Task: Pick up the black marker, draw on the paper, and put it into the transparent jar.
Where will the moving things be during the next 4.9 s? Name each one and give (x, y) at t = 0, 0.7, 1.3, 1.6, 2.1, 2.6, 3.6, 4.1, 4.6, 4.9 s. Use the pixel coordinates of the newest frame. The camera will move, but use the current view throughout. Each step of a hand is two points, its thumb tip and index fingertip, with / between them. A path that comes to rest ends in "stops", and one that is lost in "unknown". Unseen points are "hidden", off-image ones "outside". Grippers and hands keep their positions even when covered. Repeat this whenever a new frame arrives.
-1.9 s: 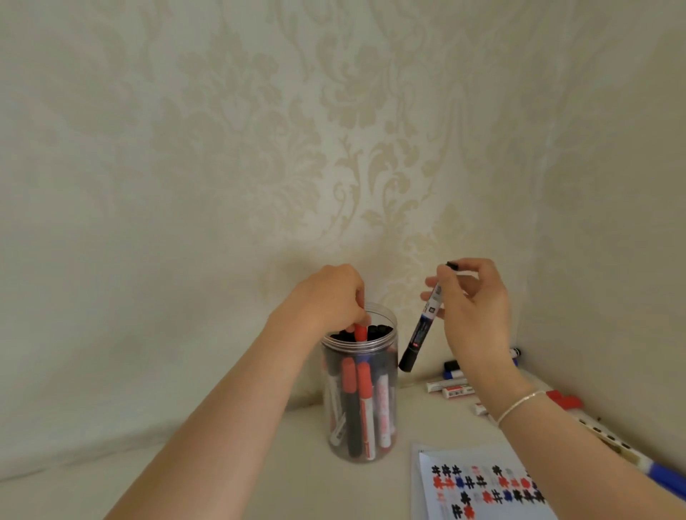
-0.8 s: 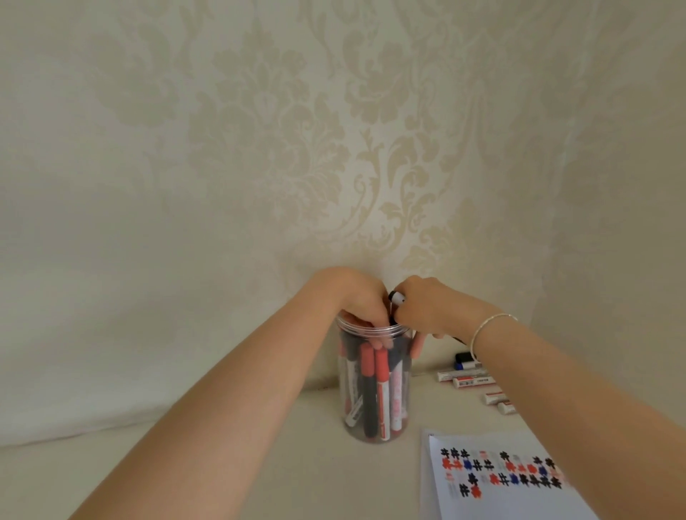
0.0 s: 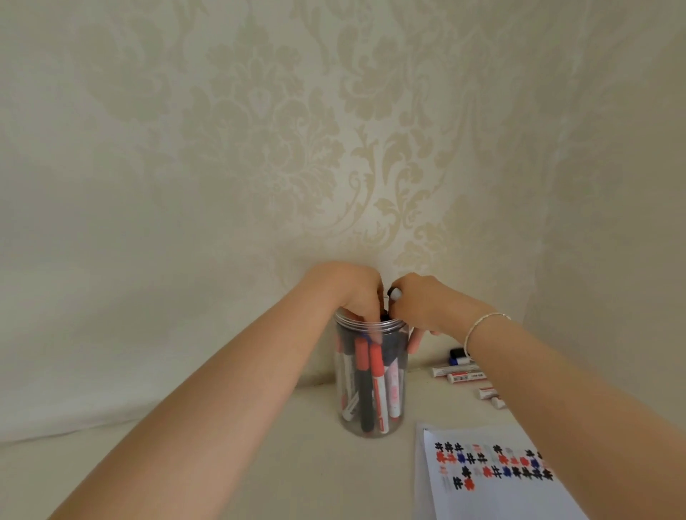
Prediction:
black-capped white marker: (398, 295) (426, 303) (448, 317) (445, 320) (398, 291) (398, 291) (484, 293) (528, 339) (560, 375) (524, 417)
left hand: (382, 340)/(374, 316) (378, 341)/(369, 313) (387, 320)/(382, 317) (404, 344)/(385, 318) (392, 339)/(375, 327) (361, 306)/(360, 305) (483, 293)/(471, 283) (506, 353)/(512, 370) (489, 374)/(476, 384) (446, 404)/(459, 419)
right hand: (398, 305)/(390, 315) (398, 307)/(392, 309) (386, 312)/(382, 306) (390, 319)/(383, 306) (397, 313)/(395, 314) (388, 320)/(391, 322) (488, 252)/(472, 263) (484, 338)/(493, 348) (521, 355)/(520, 367) (474, 422)/(489, 427)

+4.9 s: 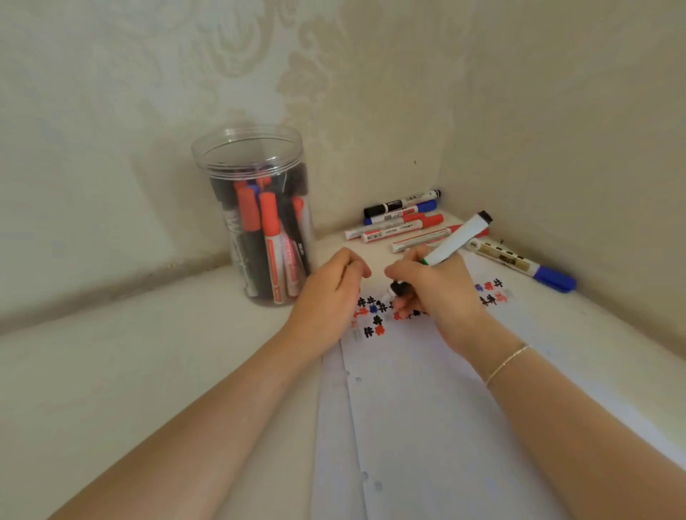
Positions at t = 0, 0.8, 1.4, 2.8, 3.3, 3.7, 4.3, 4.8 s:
black-capped white marker: (434, 257) (432, 272) (430, 271) (434, 274) (422, 271) (435, 201) (216, 41) (277, 158)
left hand: (356, 260)/(370, 273) (362, 275)/(379, 292) (363, 278)/(380, 293) (390, 302)/(395, 278) (388, 259)/(382, 275) (388, 211)/(390, 228) outside (284, 123)/(271, 139)
right hand: (385, 272)/(400, 274) (400, 288)/(408, 287) (396, 284)/(409, 291) (397, 258)/(409, 276) (410, 247)/(411, 289) (406, 189)/(419, 208) (291, 89)/(268, 91) (296, 139)/(274, 153)

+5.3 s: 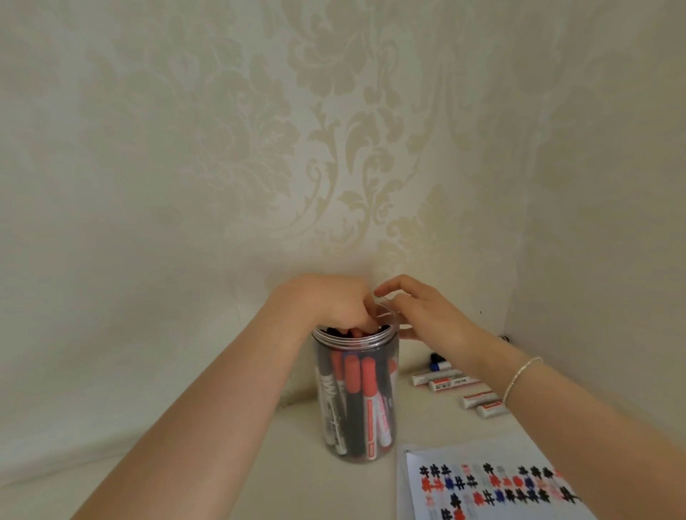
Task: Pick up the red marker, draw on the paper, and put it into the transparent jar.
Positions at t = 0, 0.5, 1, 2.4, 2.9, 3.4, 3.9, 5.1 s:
red marker with grey print: (434, 376) (434, 376) (464, 336) (590, 417) (605, 427) (559, 485) (529, 465) (527, 464)
left hand: (380, 320)/(375, 330) (455, 244)/(457, 248) (441, 364)/(450, 339) (539, 409)/(545, 466) (508, 487)/(472, 461) (440, 459)/(448, 461) (441, 473)/(458, 479) (442, 473)/(462, 476)
right hand: (392, 302)/(372, 298) (455, 381)/(437, 375) (461, 332)/(460, 331) (492, 386)/(517, 403) (529, 372)/(542, 395) (485, 443)/(506, 471) (488, 460)/(512, 480) (492, 466)/(510, 480)

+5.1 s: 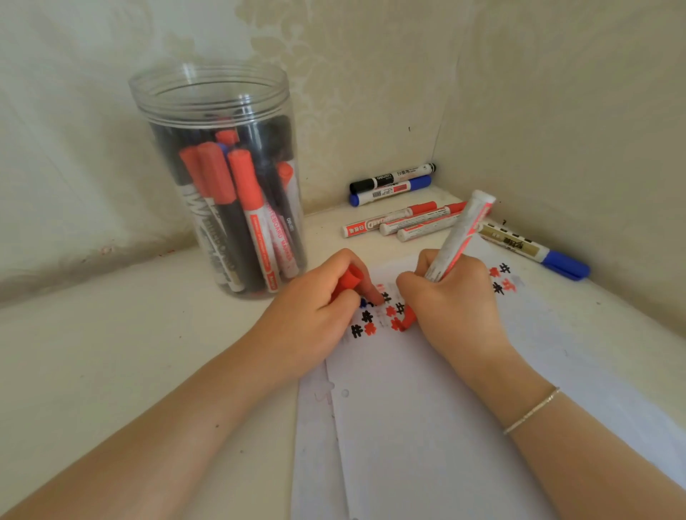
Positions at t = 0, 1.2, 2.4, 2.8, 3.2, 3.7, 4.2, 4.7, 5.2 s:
red marker with grey print: (448, 257) (409, 267) outside (238, 14) (236, 83) (278, 131) (288, 155) stops
red marker with barcode: (390, 219) (390, 219) (390, 219) (390, 219) (390, 219) (390, 219) (390, 219) (400, 177) (413, 122)
left hand: (353, 293)/(375, 291) (371, 259)/(360, 308) unknown
right hand: (407, 280)/(424, 288) (441, 228)/(451, 248) outside/(283, 10) (280, 87)/(289, 116) (249, 100)/(253, 140) (284, 55)/(263, 37) (353, 142)/(331, 139) (375, 230)/(361, 218) (408, 96)/(426, 99)

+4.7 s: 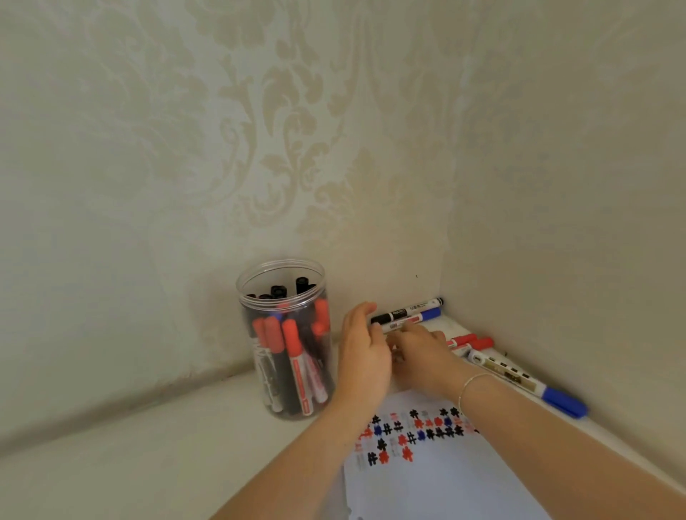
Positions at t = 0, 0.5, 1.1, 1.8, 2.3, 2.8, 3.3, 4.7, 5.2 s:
red marker with barcode: (406, 320) (412, 286) (457, 314) (475, 351) (469, 397) (462, 394) (464, 396) (469, 395) (419, 396)
left hand: (376, 323)/(380, 300) (410, 311)/(419, 307) (442, 334)/(441, 372) (437, 378)/(402, 407) (394, 386)/(384, 403) (393, 388)/(386, 398) (393, 389)/(386, 402) (408, 413)/(404, 396) (400, 397)/(412, 395)
right hand: (393, 359)/(382, 346) (406, 271)/(418, 275) (409, 321)/(422, 336) (436, 339)/(437, 356) (426, 395)/(442, 413) (428, 405)/(435, 410) (426, 406)/(435, 416) (442, 371)/(449, 386) (446, 361)/(426, 376)

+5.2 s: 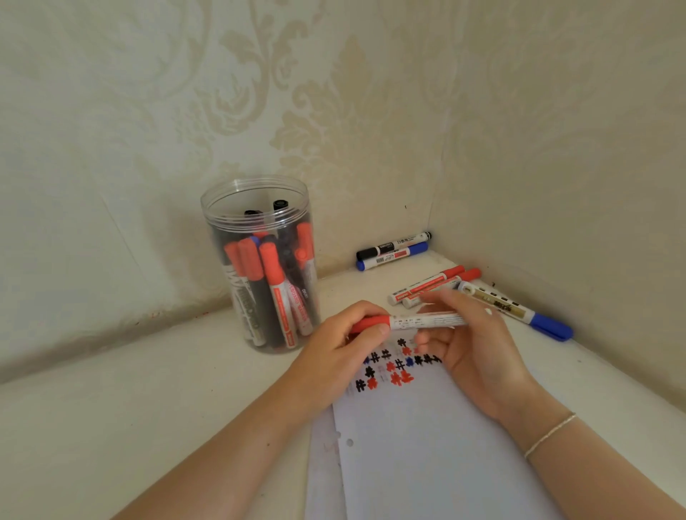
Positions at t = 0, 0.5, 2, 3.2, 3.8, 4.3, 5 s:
red marker with barcode: (409, 322) (409, 328) (272, 195) hidden hidden hidden hidden
red marker with red stripe label: (427, 284) (427, 284) (427, 284) (427, 284) (410, 288) (420, 207) (479, 281)
left hand: (390, 323)/(403, 321) (396, 324)/(400, 326) (290, 156)/(277, 168) (352, 86)/(359, 94) (377, 302)/(384, 264) (396, 240)/(408, 244) (378, 277)/(385, 296)
right hand: (440, 286)/(417, 303) (423, 294)/(431, 321) (295, 193)/(288, 210) (398, 229)/(373, 229) (405, 293)/(397, 285) (394, 212)/(416, 209) (426, 262)/(429, 281)

